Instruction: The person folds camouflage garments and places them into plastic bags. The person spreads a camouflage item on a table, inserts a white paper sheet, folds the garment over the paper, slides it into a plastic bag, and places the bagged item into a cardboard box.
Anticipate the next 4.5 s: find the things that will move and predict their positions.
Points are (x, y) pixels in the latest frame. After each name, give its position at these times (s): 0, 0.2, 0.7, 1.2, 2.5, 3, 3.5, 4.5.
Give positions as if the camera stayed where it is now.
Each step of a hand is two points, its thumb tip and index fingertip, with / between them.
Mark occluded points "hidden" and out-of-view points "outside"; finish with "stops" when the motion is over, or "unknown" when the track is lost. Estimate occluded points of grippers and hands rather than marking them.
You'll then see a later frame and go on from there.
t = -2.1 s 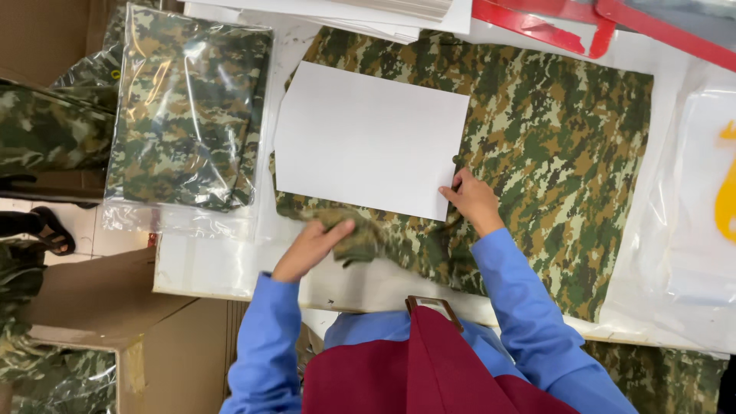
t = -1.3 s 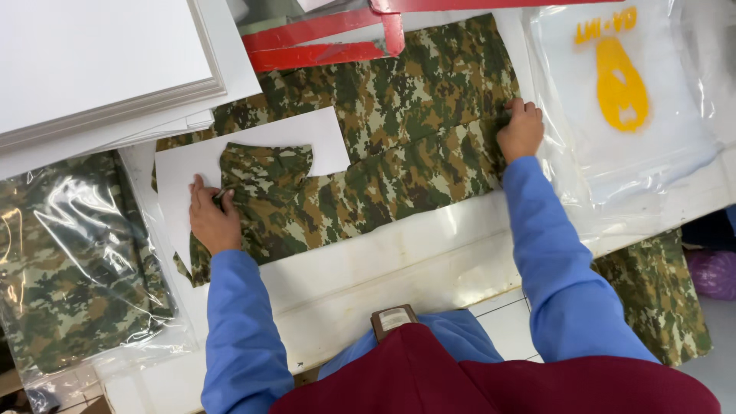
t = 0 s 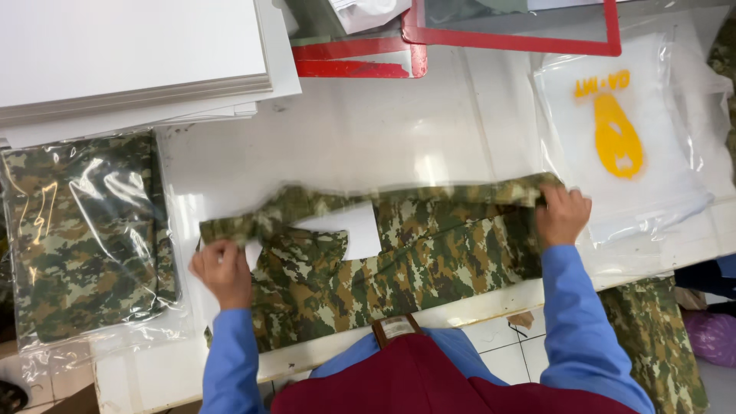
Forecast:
camouflage T-shirt: (385, 253) (381, 268) (395, 259) (399, 247) (410, 244) (392, 257) (398, 246) (416, 241)
white paper sheet: (299, 247) (283, 292) (304, 276) (311, 248) (319, 247) (317, 258) (324, 247) (327, 255)
left hand: (234, 245)/(242, 250) (259, 314)/(259, 309) (280, 299)/(278, 296) (284, 288)/(263, 283) (282, 264)/(279, 269) (284, 274)/(283, 274) (285, 268)/(281, 274) (284, 273)/(279, 280)
right hand: (545, 205)/(534, 190) (556, 252)/(532, 230) (546, 199)/(561, 210) (356, 218)/(365, 198) (293, 294)/(284, 287) outside (391, 21)/(376, 18) (266, 274)/(265, 275)

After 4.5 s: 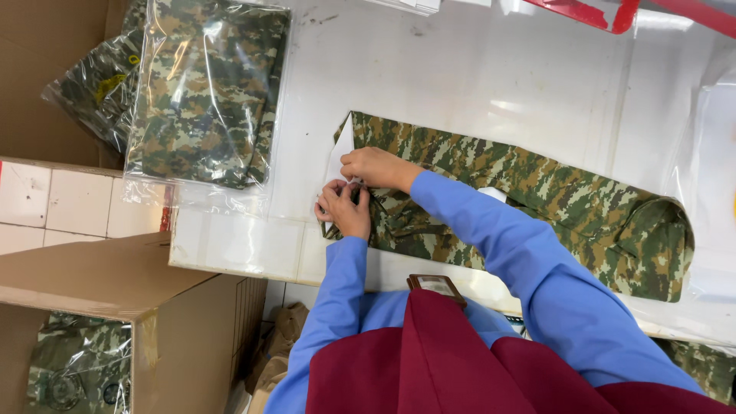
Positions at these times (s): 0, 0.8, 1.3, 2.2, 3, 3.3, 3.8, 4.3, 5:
camouflage T-shirt: (512, 207) (518, 212) (474, 212) (491, 154) (487, 167) (483, 150) (478, 155) (454, 172) (480, 190)
white paper sheet: (408, 190) (415, 191) (385, 189) hidden hidden hidden hidden hidden hidden
clear plastic bag with yellow emblem: (715, 195) (715, 195) (715, 195) (715, 195) (715, 195) (715, 195) (715, 195) outside outside
left hand: (365, 190)/(357, 194) (367, 188)/(357, 189) (328, 205)/(296, 193) (449, 148)/(427, 133) (420, 215)/(409, 211) (426, 203)/(413, 204) (413, 216)/(405, 215) (405, 251)/(389, 239) (508, 258)/(491, 211)
right hand: (350, 183)/(351, 183) (376, 193)/(352, 181) (636, 234)/(681, 236) (508, 230)/(537, 213) (507, 252)/(529, 240) (542, 199)/(560, 184) (523, 252)/(535, 237) (689, 233)/(701, 240) (658, 175)/(647, 179)

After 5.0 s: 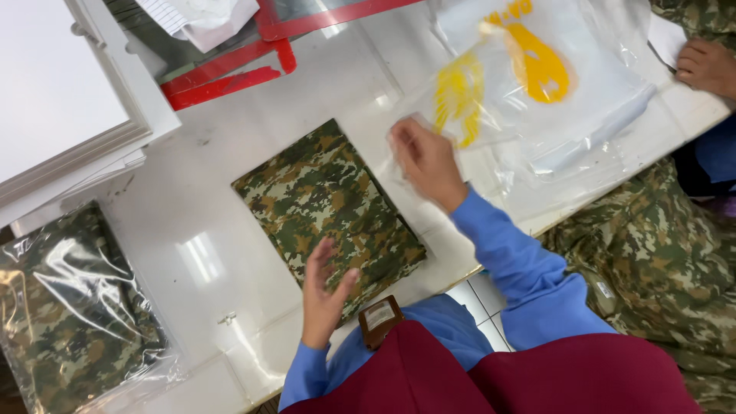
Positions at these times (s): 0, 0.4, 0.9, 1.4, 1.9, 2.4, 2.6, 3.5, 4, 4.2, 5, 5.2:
camouflage T-shirt: (329, 216) (329, 216) (329, 216) (329, 216) (329, 216) (329, 216) (329, 216) (337, 236) (332, 236) (326, 237) (352, 231) (352, 231)
clear plastic bag with yellow emblem: (466, 98) (326, 211) (166, 286) (285, 234) (159, 238) (236, 161) (229, 124) (242, 151) (250, 156) (255, 152) (303, 188) (328, 215)
left hand: (356, 276)/(328, 244) (337, 291)/(334, 278) (279, 276)/(262, 267) (290, 293)/(298, 281) (96, 302)/(74, 284) (242, 242)/(210, 229) (214, 182)/(178, 157) (297, 275)/(259, 228) (318, 147)/(316, 132) (341, 163)/(347, 151) (301, 280)/(306, 262) (329, 327)/(334, 306)
right hand: (394, 143)/(393, 148) (335, 296)/(329, 280) (292, 253)/(284, 253) (323, 292)/(316, 294) (313, 165)/(305, 134) (335, 166)/(322, 151) (300, 115)/(300, 89) (334, 163)/(348, 133) (340, 171)/(352, 157) (342, 165)/(351, 150) (415, 221)/(407, 226) (443, 269)/(438, 272)

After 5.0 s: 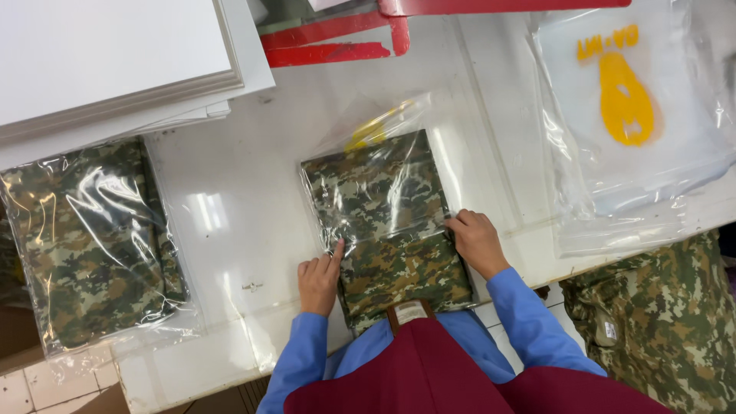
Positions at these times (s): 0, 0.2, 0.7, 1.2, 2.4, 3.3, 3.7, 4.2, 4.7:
camouflage T-shirt: (388, 228) (388, 228) (388, 228) (374, 228) (146, 206) hidden hidden hidden (80, 256)
clear plastic bag with yellow emblem: (374, 178) (388, 208) (396, 224) (376, 229) (144, 198) hidden hidden hidden (84, 263)
camouflage T-shirt: (655, 316) (655, 316) (655, 316) (655, 316) (655, 316) (655, 316) (706, 357) (699, 356) outside
left hand: (334, 264)/(343, 248) (351, 317)/(363, 299) (363, 347)/(370, 330) (350, 316)/(336, 304) (212, 279)/(182, 257) (423, 301)/(425, 273) (448, 304)/(456, 278) (469, 308)/(479, 283) outside
right hand: (460, 231)/(451, 234) (477, 286)/(471, 287) (479, 324)/(475, 326) (424, 280)/(434, 246) (438, 346)/(438, 335) (589, 256)/(586, 262) (608, 260)/(632, 242) (712, 318)/(720, 340) outside

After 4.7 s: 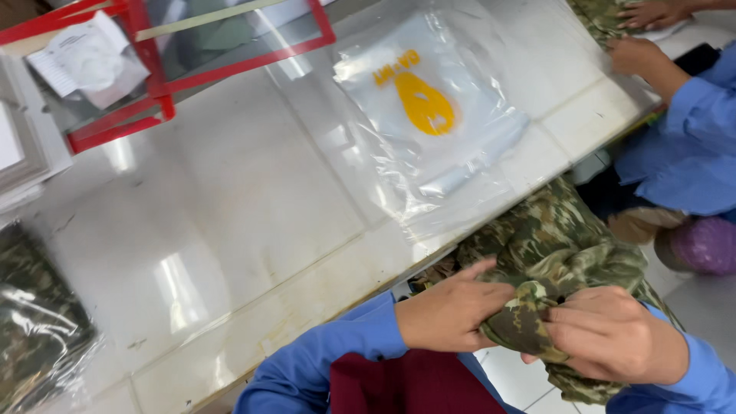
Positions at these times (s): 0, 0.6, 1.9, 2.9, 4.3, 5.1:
camouflage T-shirt: (552, 293) (47, 329) (224, 235) (177, 239) (221, 239) (231, 230)
white paper sheet: hidden outside outside outside (93, 204) (263, 228)
left hand: (515, 345)/(520, 322) outside (235, 409)/(174, 355) (203, 328)/(147, 328) (141, 359)/(116, 367) (121, 349)/(112, 357)
right hand: (563, 352)/(552, 341) (349, 121)/(332, 114) (365, 256)/(373, 223) (51, 148)/(18, 134) (181, 218)/(180, 197) (326, 248)/(331, 232)

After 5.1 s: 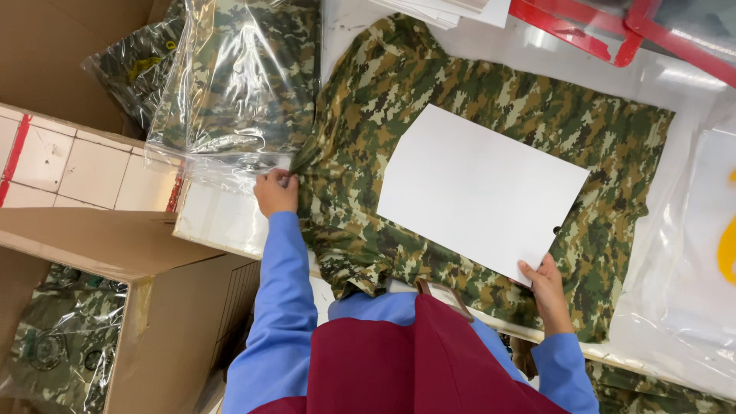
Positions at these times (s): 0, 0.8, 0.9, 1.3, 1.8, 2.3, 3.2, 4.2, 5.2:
camouflage T-shirt: (477, 184) (479, 202) (479, 202) (479, 202) (479, 202) (482, 200) (483, 187) (478, 189) (485, 193)
white paper sheet: (481, 192) (475, 208) (475, 208) (469, 209) (393, 178) (388, 176) (395, 164) (391, 172) (391, 172)
left hand: (297, 183)/(287, 182) (300, 219)/(287, 200) (302, 184)/(294, 160) (269, 186)/(257, 155) (301, 218)/(264, 201) (319, 277)/(299, 276) (395, 187)/(379, 145) (381, 176)/(364, 153) (361, 175)/(355, 161)
right hand: (522, 264)/(532, 251) (578, 298)/(592, 289) (562, 280)/(578, 273) (532, 259)/(541, 250) (460, 213)/(471, 203) (451, 215)/(469, 213) (492, 222)/(498, 214) (472, 310)/(481, 278) (653, 246)/(657, 228)

